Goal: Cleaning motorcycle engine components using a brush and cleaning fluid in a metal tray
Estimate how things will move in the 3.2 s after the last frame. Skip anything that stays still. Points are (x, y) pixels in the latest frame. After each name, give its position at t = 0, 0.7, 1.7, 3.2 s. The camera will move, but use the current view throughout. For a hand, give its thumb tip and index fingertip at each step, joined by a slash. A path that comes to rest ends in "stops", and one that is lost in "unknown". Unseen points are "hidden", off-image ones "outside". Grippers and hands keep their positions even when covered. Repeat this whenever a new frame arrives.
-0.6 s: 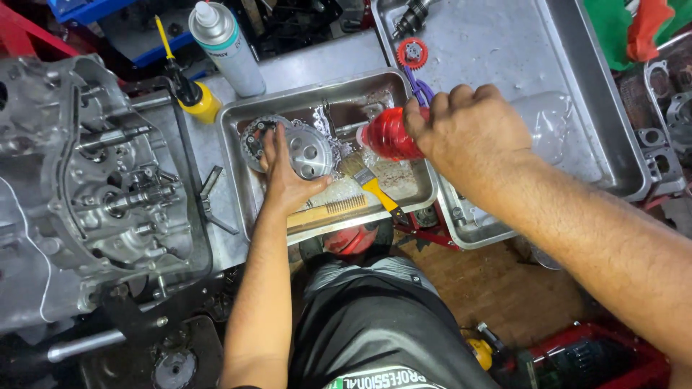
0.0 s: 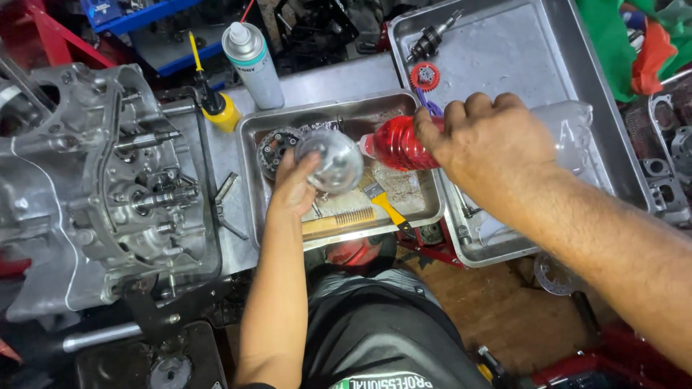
round silver clutch plate with holes: (331, 161) (343, 159) (331, 129) (325, 123)
clear plastic bottle of red fluid: (478, 136) (488, 136) (486, 136) (497, 119)
left hand: (318, 157)/(310, 144) (345, 165)/(339, 146) (307, 122)/(319, 118) (307, 117)/(302, 111)
right hand: (501, 164)/(422, 111) (490, 162)/(428, 106) (459, 153)/(420, 108) (451, 116)/(437, 79)

